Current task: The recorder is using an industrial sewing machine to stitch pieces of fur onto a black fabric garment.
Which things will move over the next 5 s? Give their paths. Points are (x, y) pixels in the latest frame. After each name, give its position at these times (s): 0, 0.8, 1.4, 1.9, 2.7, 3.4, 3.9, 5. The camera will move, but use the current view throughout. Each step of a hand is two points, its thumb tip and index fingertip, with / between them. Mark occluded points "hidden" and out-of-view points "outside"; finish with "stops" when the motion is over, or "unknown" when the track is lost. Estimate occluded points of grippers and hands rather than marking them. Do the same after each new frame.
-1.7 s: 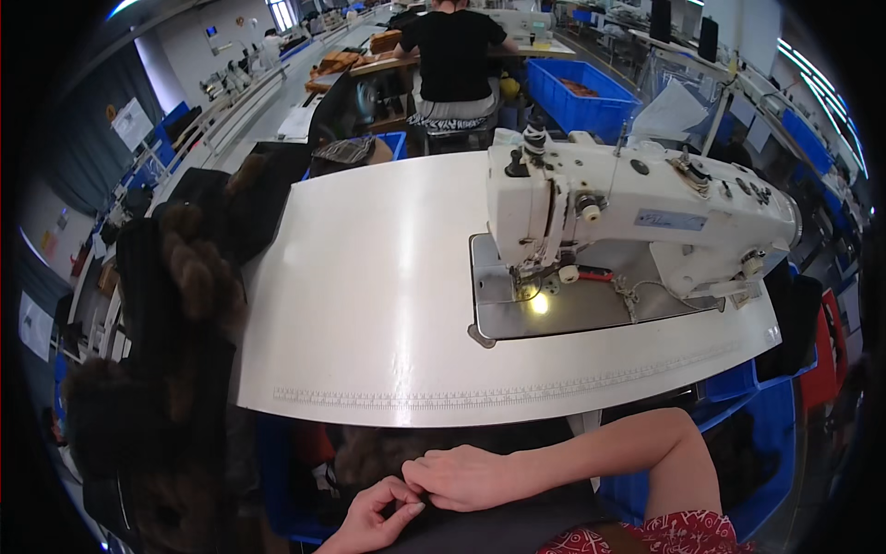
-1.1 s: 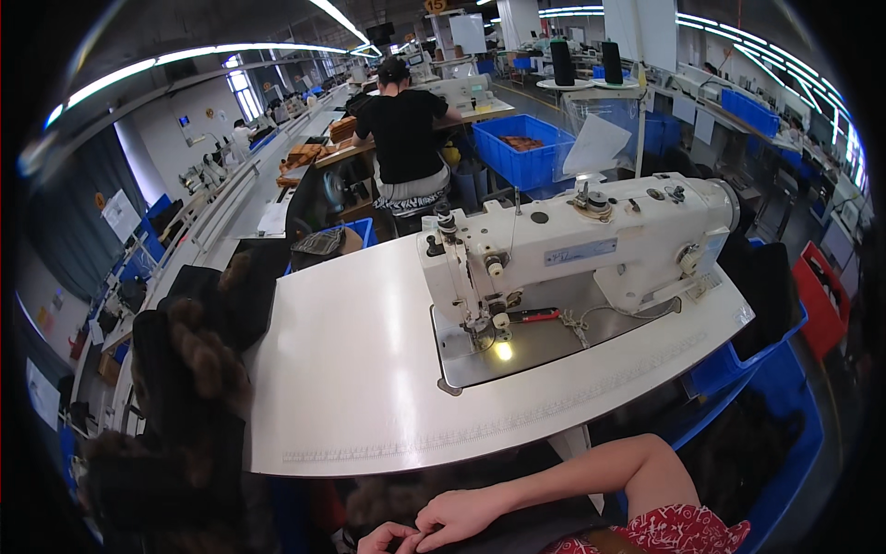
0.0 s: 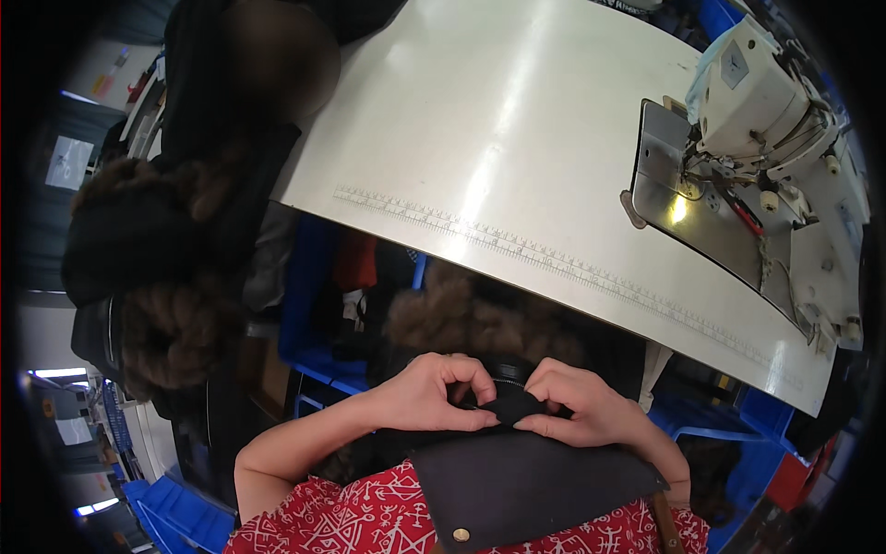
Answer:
black zippered fabric piece with brown fur trim: (498, 363) (493, 360) (490, 354) (488, 351) (480, 347) (460, 339) (472, 346) (465, 332)
left hand: (491, 425)/(488, 407) (490, 418)/(491, 393) (501, 414)/(500, 395) (472, 404)/(455, 393) (485, 404)/(477, 386) (479, 415)/(488, 396) (478, 390)/(482, 388) (478, 390)/(485, 379)
right hand: (526, 429)/(526, 406) (522, 405)/(533, 401) (524, 403)/(540, 389) (520, 406)/(508, 369) (503, 390)/(504, 370) (515, 408)/(472, 362) (501, 402)/(488, 358) (491, 399)/(498, 386)

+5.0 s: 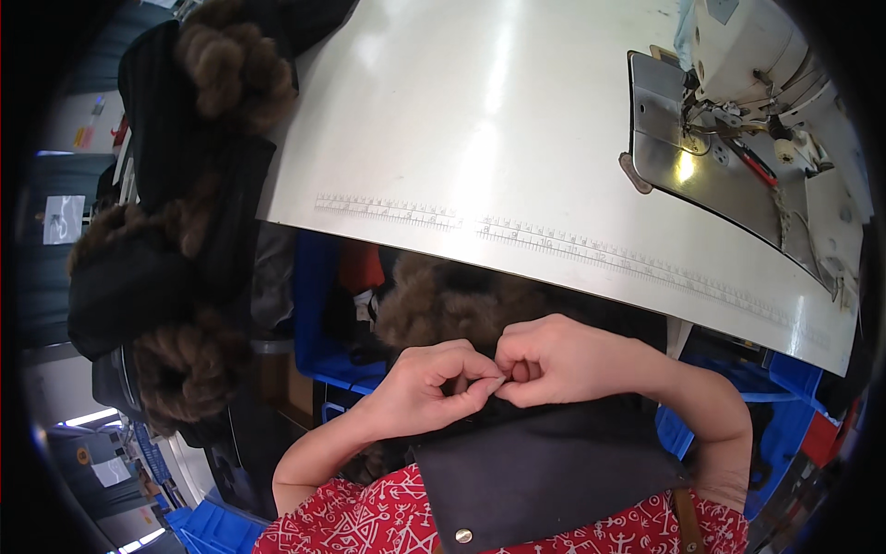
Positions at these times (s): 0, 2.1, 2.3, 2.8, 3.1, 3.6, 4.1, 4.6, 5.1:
black zippered fabric piece with brown fur trim: (471, 330) (474, 356) (474, 343) (479, 331) (448, 319) (427, 319) (470, 361) (498, 357) (504, 345)
left hand: (491, 389)/(497, 376) (465, 413)/(471, 392) (469, 397)/(482, 382) (500, 427)/(482, 396) (478, 384)/(473, 384) (410, 361)/(426, 359) (457, 421)/(466, 407) (507, 401)/(509, 372) (502, 392)/(505, 378)
right hand: (505, 397)/(512, 382) (557, 316)/(554, 332) (537, 296)/(534, 310) (513, 306)/(511, 327) (449, 292)/(458, 310) (455, 288)/(461, 307) (503, 392)/(509, 395) (544, 378)/(537, 372) (535, 396)/(535, 374)

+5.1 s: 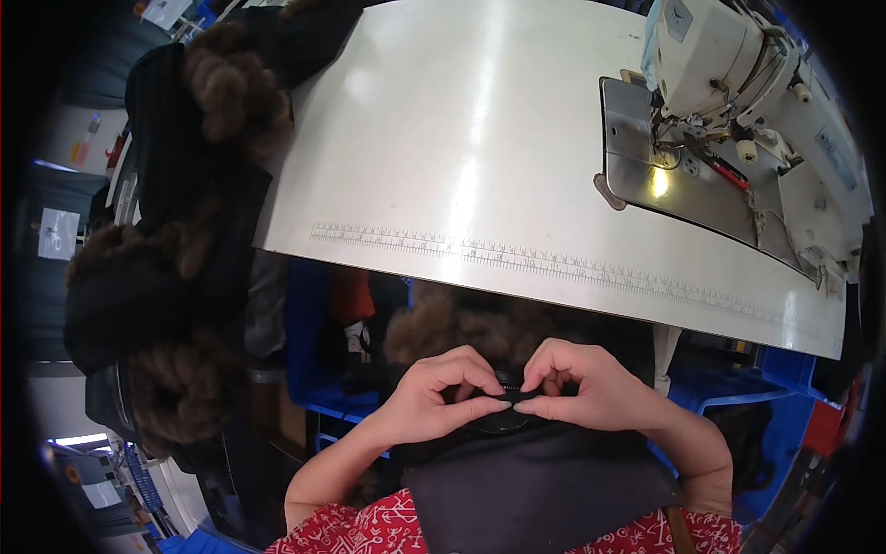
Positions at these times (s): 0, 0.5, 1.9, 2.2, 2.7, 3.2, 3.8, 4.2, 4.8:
black zippered fabric piece with brown fur trim: (496, 363) (462, 359) (475, 371) (474, 372) (479, 371) (475, 375) (473, 364) (409, 430) (418, 140)
left hand: (496, 409)/(498, 394) (483, 417)/(480, 405) (485, 418)/(485, 398) (483, 423)/(489, 405) (476, 410)/(481, 400) (484, 421)/(478, 412) (479, 403)/(484, 387) (352, 399)/(352, 396) (536, 231)/(551, 208)
right hand: (528, 409)/(527, 389) (517, 419)/(474, 372) (518, 398)/(524, 391) (506, 409)/(507, 397) (515, 408)/(511, 402) (520, 420)/(533, 413) (514, 398)/(512, 390) (406, 403)/(393, 391) (549, 208)/(541, 195)

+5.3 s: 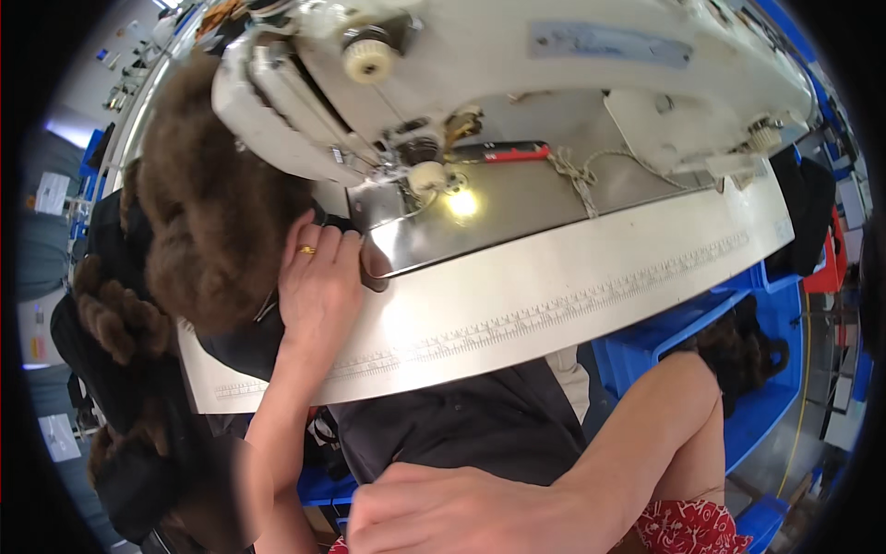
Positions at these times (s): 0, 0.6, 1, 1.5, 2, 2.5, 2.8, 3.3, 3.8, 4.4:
black zippered fabric piece with brown fur trim: (235, 249) (264, 228) (282, 223) (283, 229) (270, 231) (266, 230) (267, 230) (266, 229) (277, 237) (271, 238)
left hand: (360, 263)/(360, 261) (417, 263)/(404, 250) (426, 263)/(415, 258) (402, 252)/(402, 238) (395, 259)/(397, 242) (391, 257)/(393, 241) (392, 258)/(392, 241) (388, 254)/(389, 240) (402, 266)/(401, 244) (398, 259)/(400, 242)
right hand: outside (233, 318)/(221, 219) (257, 301)/(212, 233) (494, 386)/(539, 552) (459, 353)/(541, 497) (402, 381)/(496, 495) (395, 379)/(508, 494) (402, 387)/(472, 482) (423, 308)/(448, 368) (490, 354)/(558, 506)

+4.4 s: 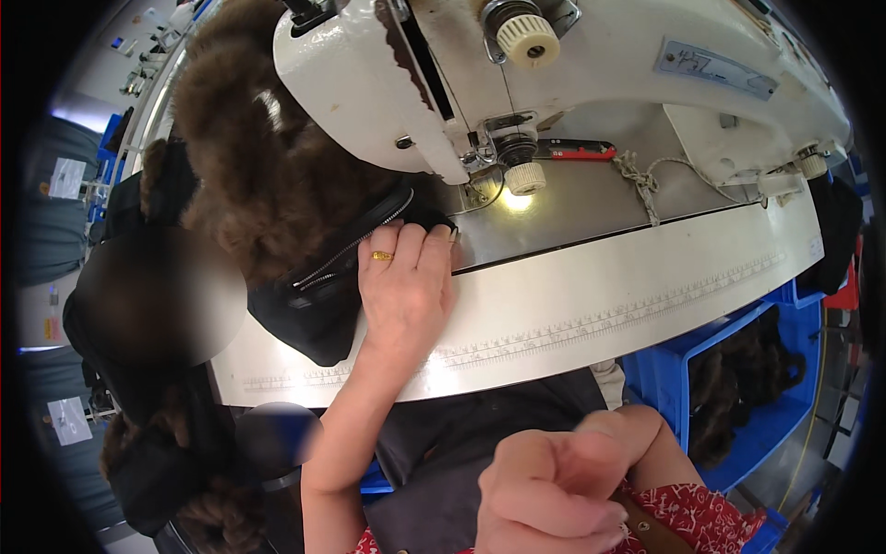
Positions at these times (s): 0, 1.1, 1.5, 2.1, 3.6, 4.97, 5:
black zippered fabric piece with brown fur trim: (302, 222) (304, 224) (302, 223) (303, 225) (316, 228) (316, 235) (316, 235)
left hand: (442, 247)/(447, 230) (444, 251)/(444, 230) (442, 252)/(443, 228) (446, 252)/(450, 230) (455, 260)/(459, 236) (460, 268)/(462, 238) (460, 269)/(463, 238)
right hand: (594, 383)/(634, 529) (691, 439)/(620, 544) (726, 468)/outside (514, 282)/(529, 358) (536, 372)/(531, 354) (514, 195)/(515, 203) (512, 193)/(511, 199)

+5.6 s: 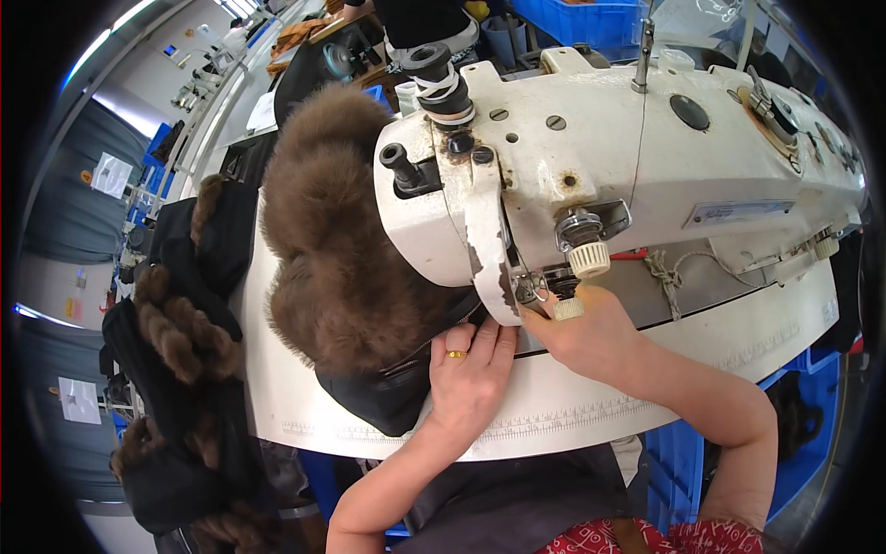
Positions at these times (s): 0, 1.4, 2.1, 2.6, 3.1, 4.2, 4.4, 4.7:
black zippered fabric piece with brown fur trim: (371, 312) (358, 337) (360, 328) (383, 311) (381, 308) (397, 316) stops
left hand: (505, 344)/(508, 317) (522, 342)/(531, 326) outside (473, 463)/(515, 523) (477, 398)/(502, 430) outside/(647, 543) (644, 502)/(661, 461) (729, 526)/(741, 518)
right hand: (544, 329)/(514, 301) (551, 323)/(541, 307) (558, 317)/(552, 310) (564, 310)/(566, 306) (556, 308)/(534, 303) (544, 334)/(522, 302) (542, 332)/(524, 310) (552, 332)/(527, 310)

